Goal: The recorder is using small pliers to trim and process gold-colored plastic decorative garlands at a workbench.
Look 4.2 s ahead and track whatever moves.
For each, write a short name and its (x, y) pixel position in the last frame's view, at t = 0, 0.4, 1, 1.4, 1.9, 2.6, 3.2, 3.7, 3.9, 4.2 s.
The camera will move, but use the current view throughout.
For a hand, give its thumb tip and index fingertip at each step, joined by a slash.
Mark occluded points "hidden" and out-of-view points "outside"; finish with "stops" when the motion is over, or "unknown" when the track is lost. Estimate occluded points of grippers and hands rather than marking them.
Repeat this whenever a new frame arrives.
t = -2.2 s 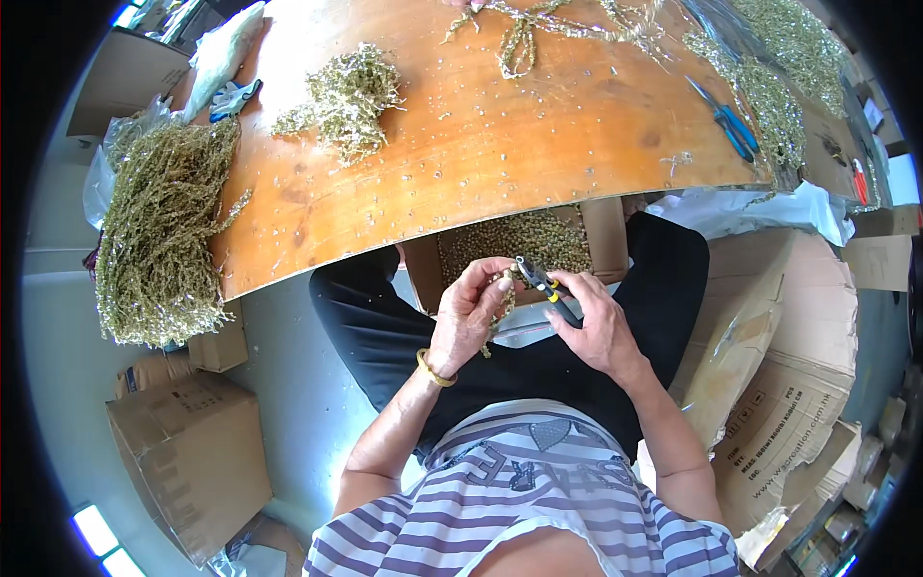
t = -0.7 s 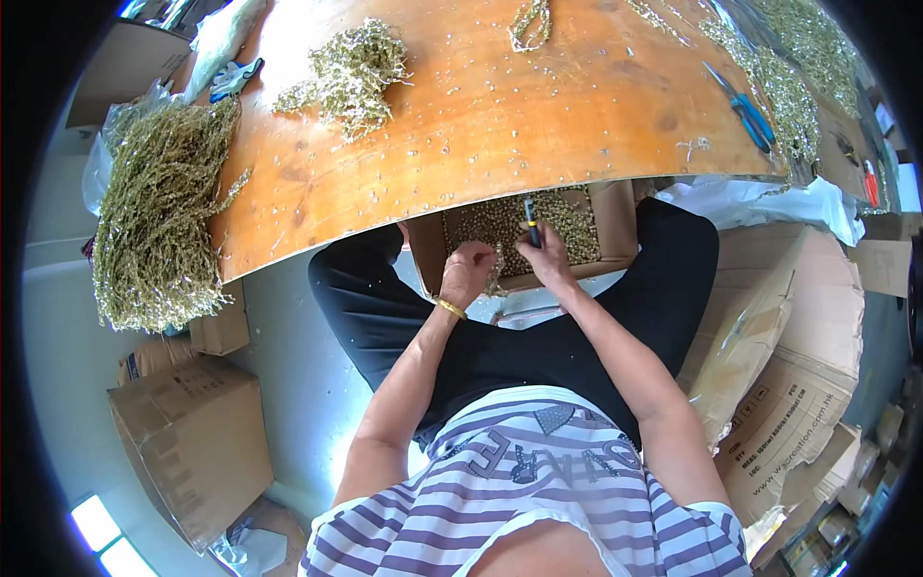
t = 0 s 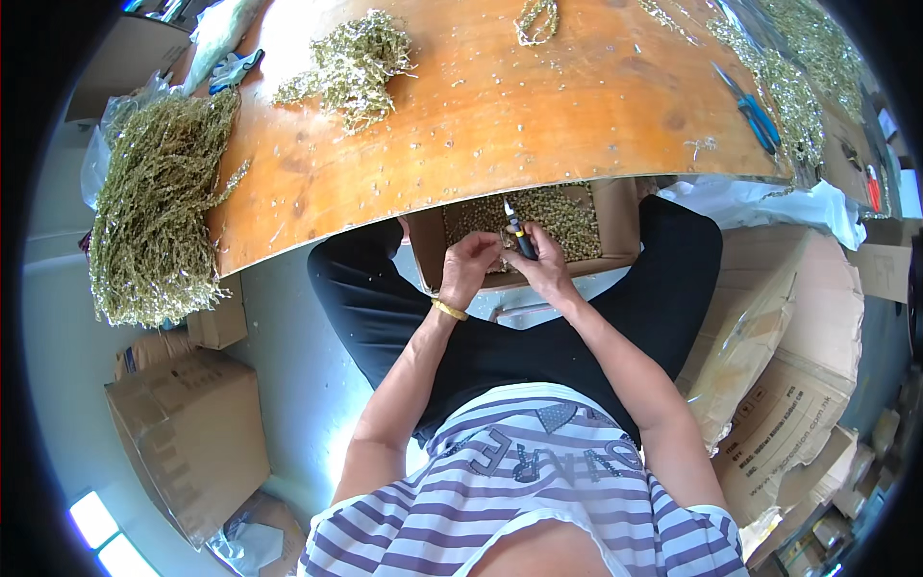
black and yellow cutting pliers: (518, 231) (542, 231) (552, 236) (555, 236) (555, 235) (554, 236) (548, 251) (558, 264) (596, 242) (597, 236)
gold garland strand bunch: (499, 260) (515, 270) (522, 266) (520, 261) (525, 260) (523, 265) (519, 281) (528, 283) (531, 261) (533, 264)
left hand: (497, 245)/(500, 241) (514, 257)/(513, 247) (514, 254)/(519, 254) (510, 252)/(509, 254) (520, 259)/(516, 255) (511, 251)/(513, 244) (504, 241)/(509, 260) (498, 260)/(493, 273) (475, 254)/(493, 261) (477, 265)/(485, 273)
right hand: (502, 249)/(511, 228) (522, 250)/(527, 232) (529, 257)/(531, 236) (525, 259)/(535, 234) (532, 258)/(538, 235) (533, 260)/(537, 235) (538, 278)/(526, 250) (566, 295)/(540, 272) (594, 259)/(574, 232) (598, 258)/(575, 235)

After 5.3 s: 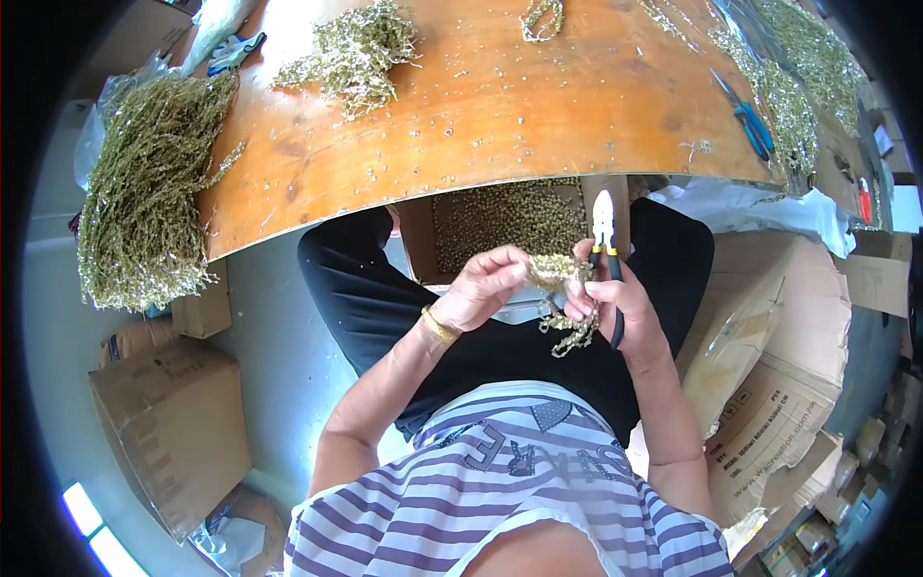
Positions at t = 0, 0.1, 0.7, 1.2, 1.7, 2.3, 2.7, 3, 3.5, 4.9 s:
black and yellow cutting pliers: (604, 252) (600, 257) (567, 269) (556, 272) (545, 270) (555, 260) (543, 265) (546, 276) (545, 263) (542, 268)
gold garland strand bunch: (557, 277) (558, 276) (534, 286) (501, 252) (503, 251) (505, 293) (500, 254) (471, 307) (483, 253) (503, 253)
left hand: (520, 267)/(532, 266) (515, 252)/(526, 255) (510, 242)/(520, 243) (511, 255)/(509, 240) (511, 255)/(509, 243) (515, 248)/(521, 249) (509, 251)/(503, 238) (500, 260)/(511, 277) (506, 251)/(503, 243) (495, 236)/(507, 231)
right hand: (591, 291)/(572, 256) (585, 292)/(571, 258) (562, 293)/(540, 268) (561, 297)/(564, 256) (548, 294)/(553, 260) (552, 280)/(552, 247) (546, 285)/(549, 248) (543, 296)/(540, 261) (541, 284)/(550, 249) (546, 285)/(549, 253)

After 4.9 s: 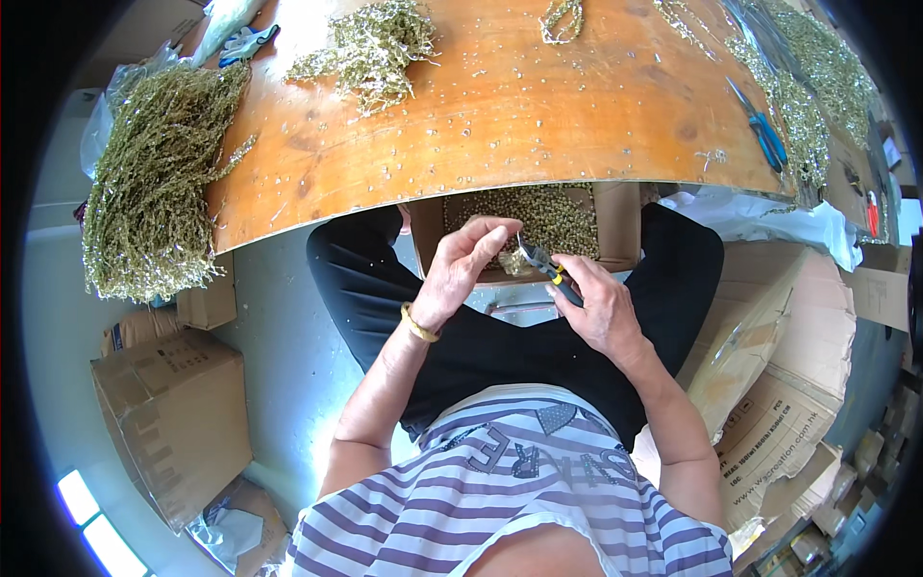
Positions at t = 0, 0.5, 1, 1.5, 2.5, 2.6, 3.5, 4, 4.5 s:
black and yellow cutting pliers: (552, 273) (550, 267) (548, 256) (550, 256) (555, 263) (557, 258) (582, 240) (542, 270) (544, 272)
gold garland strand bunch: (513, 257) (515, 249) (522, 258) (522, 242) (512, 248) (512, 245) (511, 243) (503, 237) (505, 234)
left hand: (507, 240)/(518, 234) (503, 233)/(513, 234) (513, 232)/(515, 227) (527, 248)/(524, 243) (509, 244)/(506, 234) (511, 242)/(506, 239) (517, 247)/(518, 252) (508, 237)/(511, 247) (506, 240)/(509, 241)
right hand: (556, 289)/(560, 258) (540, 285)/(551, 255) (535, 273)/(547, 250) (538, 272)/(550, 252) (555, 286)/(562, 261) (555, 277)/(562, 254) (555, 250)/(567, 224) (539, 287)/(551, 258) (541, 292)/(541, 267)

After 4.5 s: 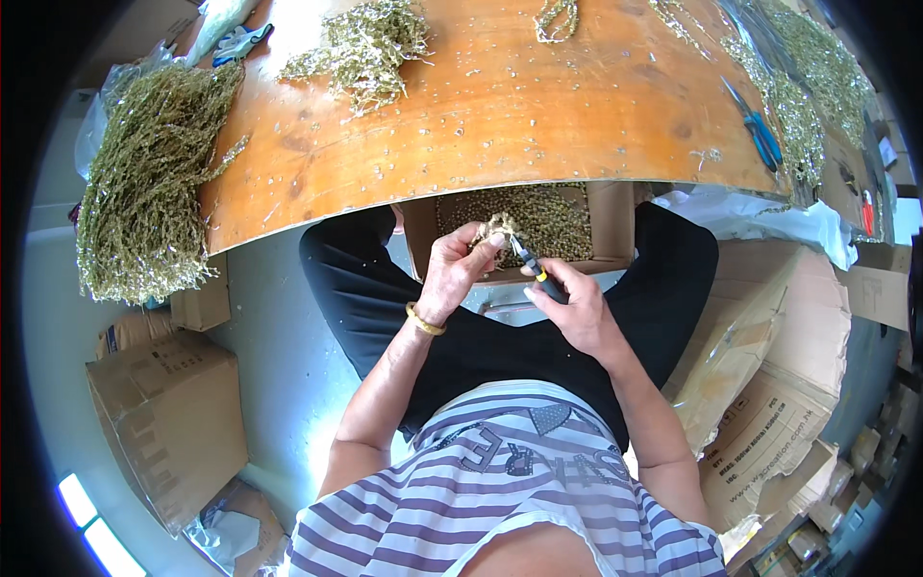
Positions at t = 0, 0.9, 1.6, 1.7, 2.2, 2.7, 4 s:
black and yellow cutting pliers: (537, 271) (545, 231) (552, 254) (564, 254) (625, 272) (611, 305) (625, 234)
gold garland strand bunch: (498, 234) (502, 253) (417, 179) (410, 177) (480, 263) (505, 304) (551, 281)
left hand: (499, 240)/(502, 241) (492, 245)/(510, 266) (303, 148)/(349, 154) (280, 150)/(318, 153) (478, 287)/(500, 299) (499, 285)/(520, 299) (492, 335)/(494, 352)
right hand: (533, 292)/(533, 266) (531, 246)/(531, 218) (548, 275)/(533, 269) (560, 273)/(547, 268) (588, 285)/(592, 274) (596, 316)/(573, 304) (614, 221)/(603, 205)

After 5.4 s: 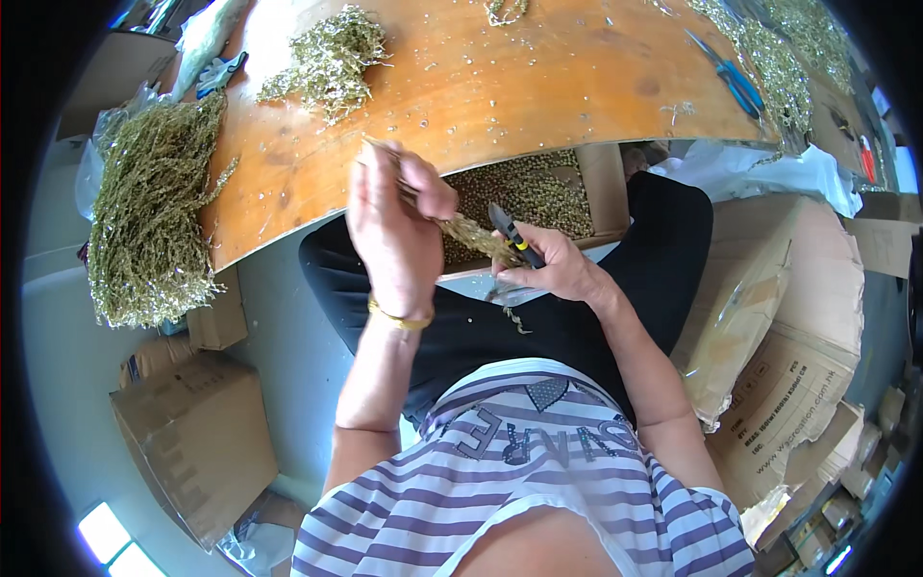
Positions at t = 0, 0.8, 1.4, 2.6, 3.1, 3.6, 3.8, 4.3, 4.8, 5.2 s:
black and yellow cutting pliers: (518, 242) (533, 238) (528, 249) (557, 250) (536, 255) (546, 260) (548, 267) (545, 286) (430, 64) (331, 68)
gold garland strand bunch: (469, 234) (421, 182) (412, 179) (593, 17) (592, 12) outside stops
gold garland strand bunch: hidden hidden hidden hidden hidden (274, 91) (274, 91) (274, 91) (250, 62) (373, 305)
left hand: (373, 158)/(405, 162) (243, 68)/(265, 66) (213, 75)/(242, 69) outside outside (398, 50)/(383, 27) (315, 92)/(319, 77) (261, 99)/(266, 120) (229, 65)/(243, 45) (246, 344)/(271, 336)
right hand: (502, 276)/(494, 252) (531, 262)/(505, 249) (519, 280)/(501, 260) (571, 220)/(560, 225) (550, 216)/(540, 221) (558, 227)/(545, 229) (561, 235)/(546, 241) (535, 287)/(525, 289) (400, 94)/(401, 74) (336, 81)/(340, 65)

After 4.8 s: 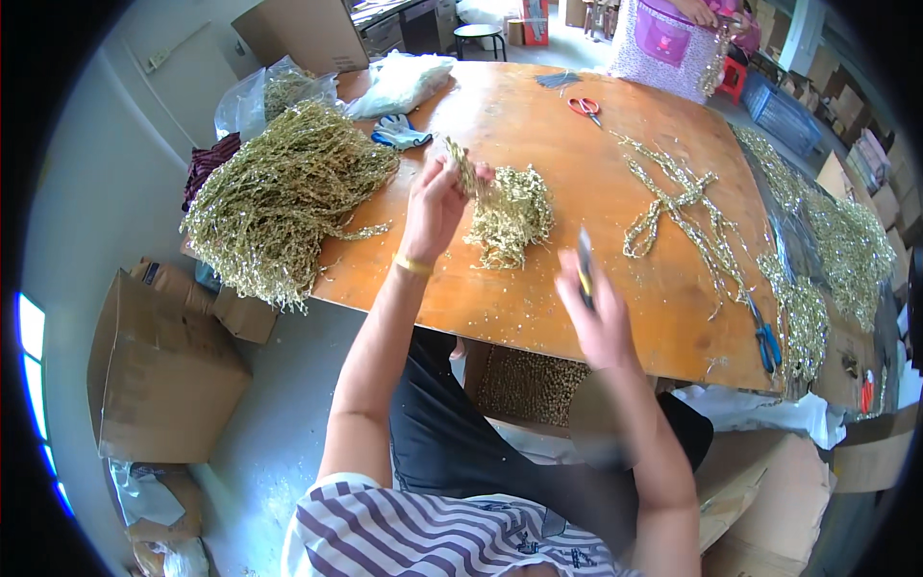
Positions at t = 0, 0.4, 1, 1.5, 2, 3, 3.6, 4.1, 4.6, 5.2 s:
black and yellow cutting pliers: (586, 274) (502, 211) (582, 443) (572, 441) (566, 445) (551, 419) (553, 420) (560, 407) (569, 405) (575, 413)
gold garland strand bunch: (466, 170) (474, 419) (512, 434) (513, 443) (510, 445) (514, 426) (518, 421) (526, 409) (531, 404) (538, 419)
left hand: (457, 163)/(472, 154) (392, 397)/(410, 402) (541, 401)/(548, 397) (550, 425)/(555, 422) (544, 421)/(548, 422) (537, 389)/(539, 393) (539, 395)/(541, 407) (535, 404)/(534, 402) (532, 399)/(533, 392) (546, 409)/(548, 404)
right hand: (559, 285)/(562, 266) (500, 224)/(509, 212) (571, 446)/(581, 428) (562, 449)/(576, 429) (557, 453)/(566, 433) (542, 412)/(535, 422) (542, 424)/(543, 426) (543, 407)/(550, 403) (547, 404)/(557, 395) (557, 411)/(563, 398)

